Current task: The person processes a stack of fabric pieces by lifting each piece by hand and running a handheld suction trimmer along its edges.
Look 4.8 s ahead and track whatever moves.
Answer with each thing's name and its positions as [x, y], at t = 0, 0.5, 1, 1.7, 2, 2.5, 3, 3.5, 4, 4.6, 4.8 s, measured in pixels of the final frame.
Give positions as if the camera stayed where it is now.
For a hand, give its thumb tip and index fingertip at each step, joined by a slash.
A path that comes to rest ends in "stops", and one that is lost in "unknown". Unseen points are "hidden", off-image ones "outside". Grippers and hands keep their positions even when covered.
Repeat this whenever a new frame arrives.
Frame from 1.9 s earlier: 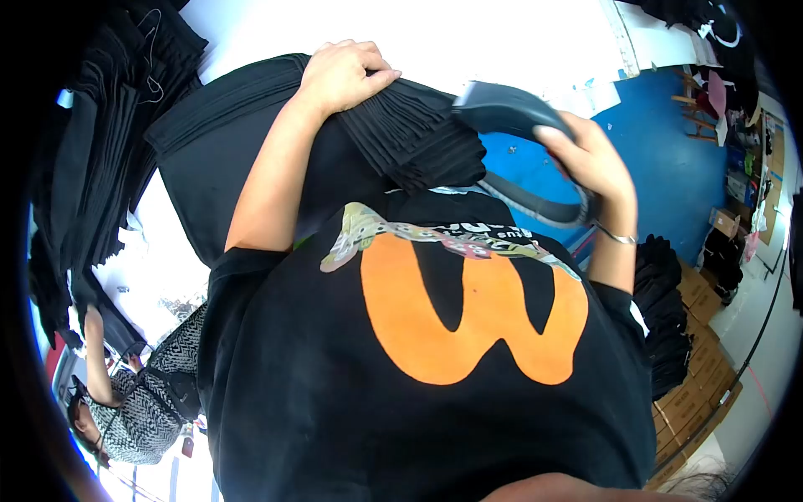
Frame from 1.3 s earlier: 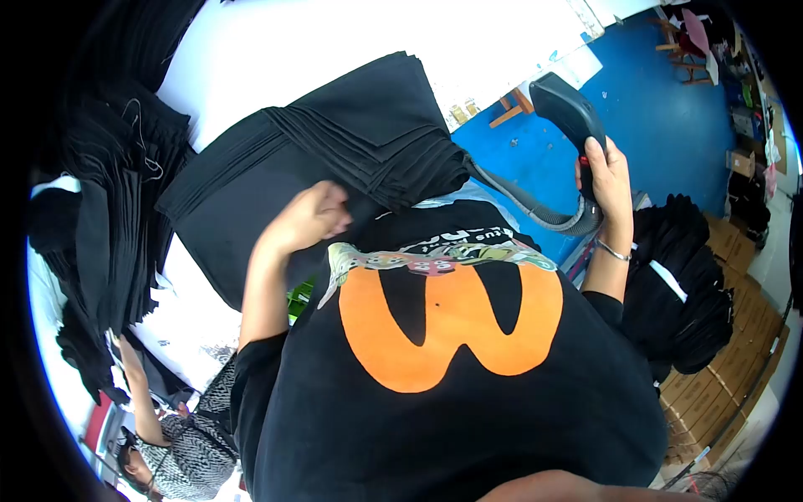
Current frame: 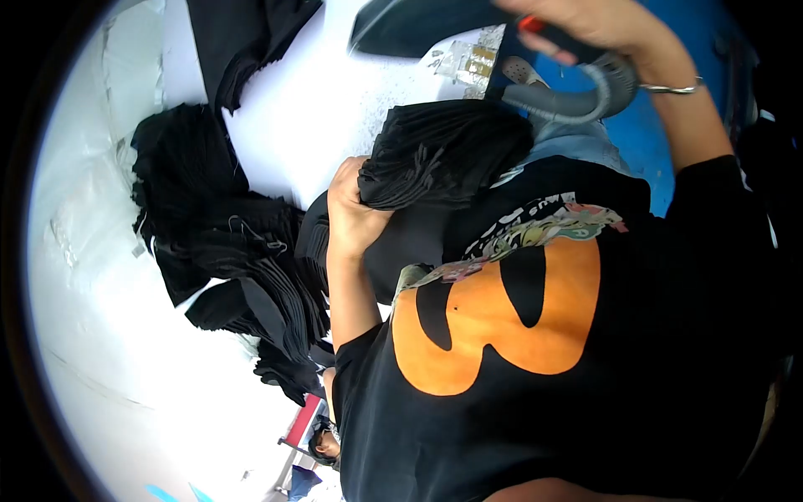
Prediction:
dark handheld suction trimmer with hose: [452, 15] [475, 135] outside outside [405, 80] [380, 74] outside outside outside [462, 20] [460, 46]
stack of black fabric pieces: [414, 188] [424, 235] [394, 191] [379, 147] [374, 162] [374, 162] [381, 144] [294, 231] [382, 156] [429, 162] [423, 156]
left hand: [401, 192]/[391, 174] [398, 231]/[393, 213] [328, 271]/[294, 262] [396, 254]/[412, 253] [377, 183]/[360, 189] [378, 209]/[383, 219] [328, 180]/[319, 166] [304, 323]/[292, 332] [358, 156]/[321, 161] [368, 115]/[333, 122] [362, 114]/[330, 123]
right hand: outside/[516, 34] [514, 136]/[539, 123] unknown

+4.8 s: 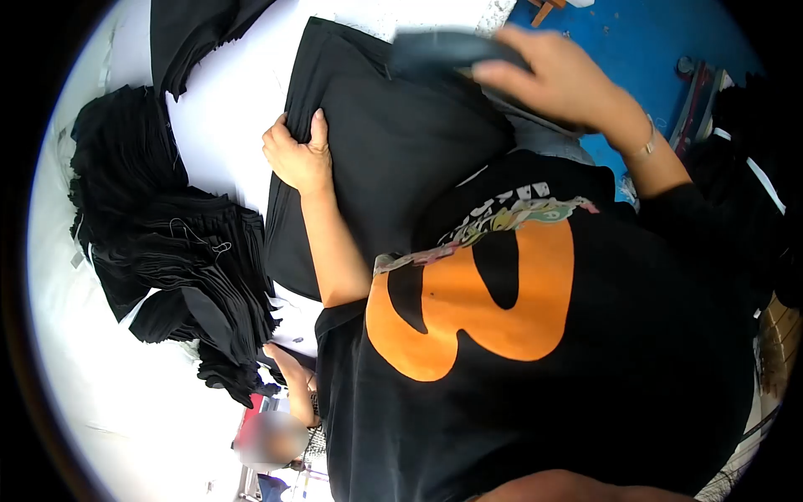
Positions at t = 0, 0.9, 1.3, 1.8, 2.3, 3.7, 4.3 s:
dark handheld suction trimmer with hose: [458, 50] [459, 35] outside [376, 50] [332, 28] [389, 17] [371, 21]
stack of black fabric pieces: [383, 157] [382, 152] [363, 164] [372, 166] [366, 174] [369, 152] [371, 151]
left hand: [322, 108]/[284, 115] [320, 115]/[287, 121] [321, 106]/[285, 107] [356, 76]/[334, 80] [357, 97]/[335, 108] [359, 84]/[347, 83] [346, 81]/[333, 72]
right hand: [482, 75]/[491, 49] [483, 67]/[487, 43] [433, 1]/outside [393, 70]/[423, 50] [359, 43]/[392, 28] [420, 28]/[434, 22] [400, 32]/[413, 20]

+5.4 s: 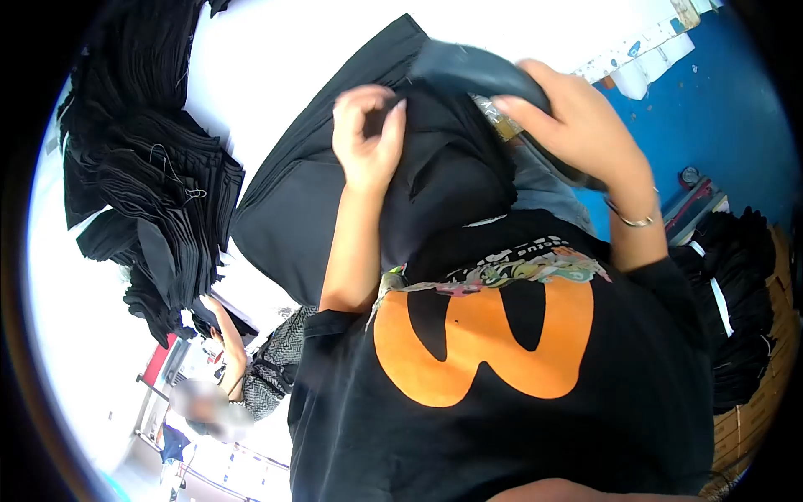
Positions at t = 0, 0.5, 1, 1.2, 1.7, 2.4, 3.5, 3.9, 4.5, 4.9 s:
dark handheld suction trimmer with hose: [477, 72] [475, 74] [480, 94] [467, 83] [497, 113] [483, 92] [484, 79] [485, 68] [492, 72] [486, 63]
stack of black fabric pieces: [383, 176] [380, 172] [375, 180] [377, 192] [382, 209] [380, 197] [391, 180] [397, 168] stops
left hand: [402, 102]/[388, 102] [406, 92]/[395, 83] [414, 110]/[402, 109] [412, 112]/[403, 113] [419, 103]/[405, 88] [403, 96]/[397, 92] [416, 120]/[401, 79] [413, 95]/[403, 90] [401, 87]/[400, 75] [415, 91]/[400, 88]
right hand: [503, 97]/[523, 84] [493, 104]/[521, 95] [496, 123]/[521, 105] [485, 116]/[508, 93] [512, 150]/[525, 125] [498, 122]/[513, 97] [502, 109]/[515, 86] [501, 96]/[510, 85] [506, 102]/[519, 103] [498, 96]/[511, 94]

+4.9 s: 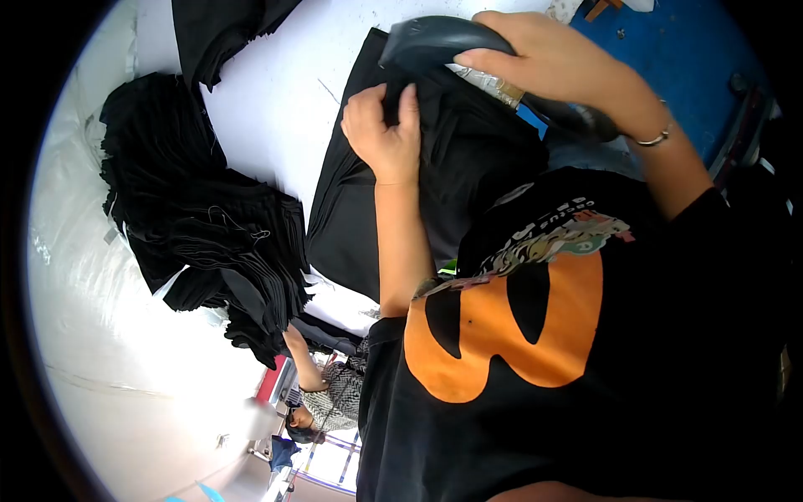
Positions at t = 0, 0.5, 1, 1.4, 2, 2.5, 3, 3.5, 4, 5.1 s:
dark handheld suction trimmer with hose: [445, 39] [473, 58] [447, 51] [431, 55] [469, 78] [433, 69] [479, 82] [437, 65] [474, 78] [460, 74]
stack of black fabric pieces: [420, 163] [420, 166] [413, 181] [411, 179] [408, 184] stops
left hand: [404, 90]/[389, 93] [413, 117]/[394, 108] [368, 152]/[405, 164] [405, 113]/[386, 105] [399, 133]/[384, 143] [403, 115]/[389, 116] [395, 125]/[382, 114] [406, 149]/[392, 147] [399, 113]/[383, 104] [408, 114]/[382, 110]
right hand: [468, 67]/[489, 56] [495, 79]/[505, 60] [472, 77]/[487, 62] [457, 79]/[476, 59] [486, 93]/[527, 92] [455, 85]/[490, 75] [490, 96]/[518, 87] [465, 84]/[489, 72] [490, 93]/[522, 91] [482, 97]/[518, 86]

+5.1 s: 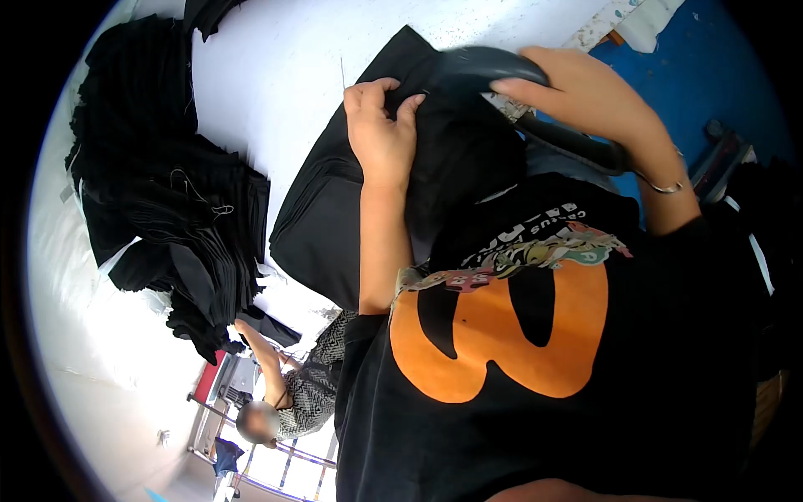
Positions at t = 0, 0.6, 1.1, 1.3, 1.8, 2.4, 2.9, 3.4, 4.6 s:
dark handheld suction trimmer with hose: [489, 68] [493, 34] [466, 59] [487, 27] [467, 55] [489, 28] [435, 19] [488, 66] [487, 56]
left hand: [419, 98]/[394, 88] [405, 83]/[405, 73] [412, 87]/[390, 72] [416, 93]/[401, 83] [404, 83]/[386, 76] [376, 74]/[362, 64] [387, 68]/[386, 65] [400, 71]/[381, 66] [386, 77]/[370, 69]
right hand: [510, 93]/[540, 92] [512, 43]/[528, 64] [484, 71]/[501, 61] [513, 46]/[530, 60] [485, 72]/[506, 67] [512, 43]/[529, 65] [456, 28]/[482, 48] [510, 86]/[529, 91] [505, 74]/[524, 77]

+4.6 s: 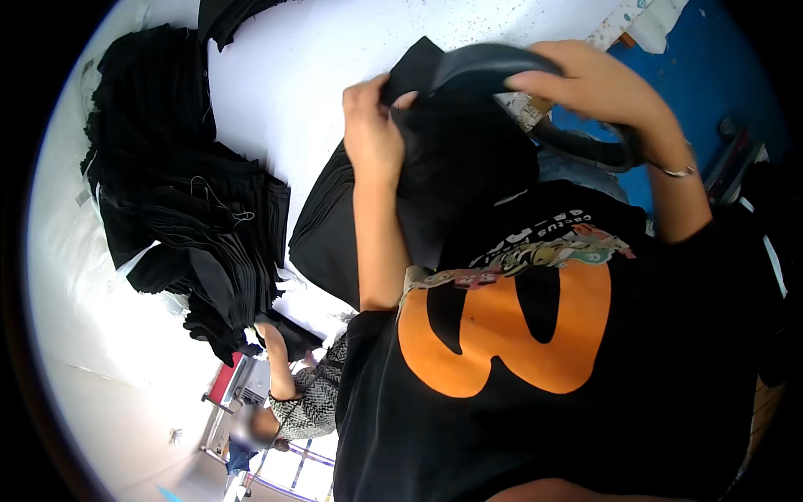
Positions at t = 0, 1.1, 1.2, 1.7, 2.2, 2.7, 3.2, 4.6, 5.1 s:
dark handheld suction trimmer with hose: [496, 67] [447, 113] [422, 117] [464, 40] [442, 23] [473, 48] [539, 40] [541, 23] [576, 36]
stack of black fabric pieces: [412, 169] [386, 184] [381, 185] [397, 193] [413, 176] [415, 171] [417, 175] [402, 168] [419, 160]
left hand: [400, 88]/[384, 80] [429, 191]/[426, 192] [431, 188]/[428, 188] [407, 113]/[391, 115] [426, 81]/[405, 76] [417, 73]/[412, 67] [439, 72]/[402, 61] [402, 65]/[365, 83] [439, 65]/[396, 37]
right hand: [513, 84]/[533, 85] [443, 131]/[471, 106] [436, 138]/[464, 111] [474, 72]/[513, 53] [468, 33]/[484, 49] [500, 58]/[522, 75] [569, 60]/[581, 85] [568, 52]/[591, 72] [607, 58]/[602, 69]

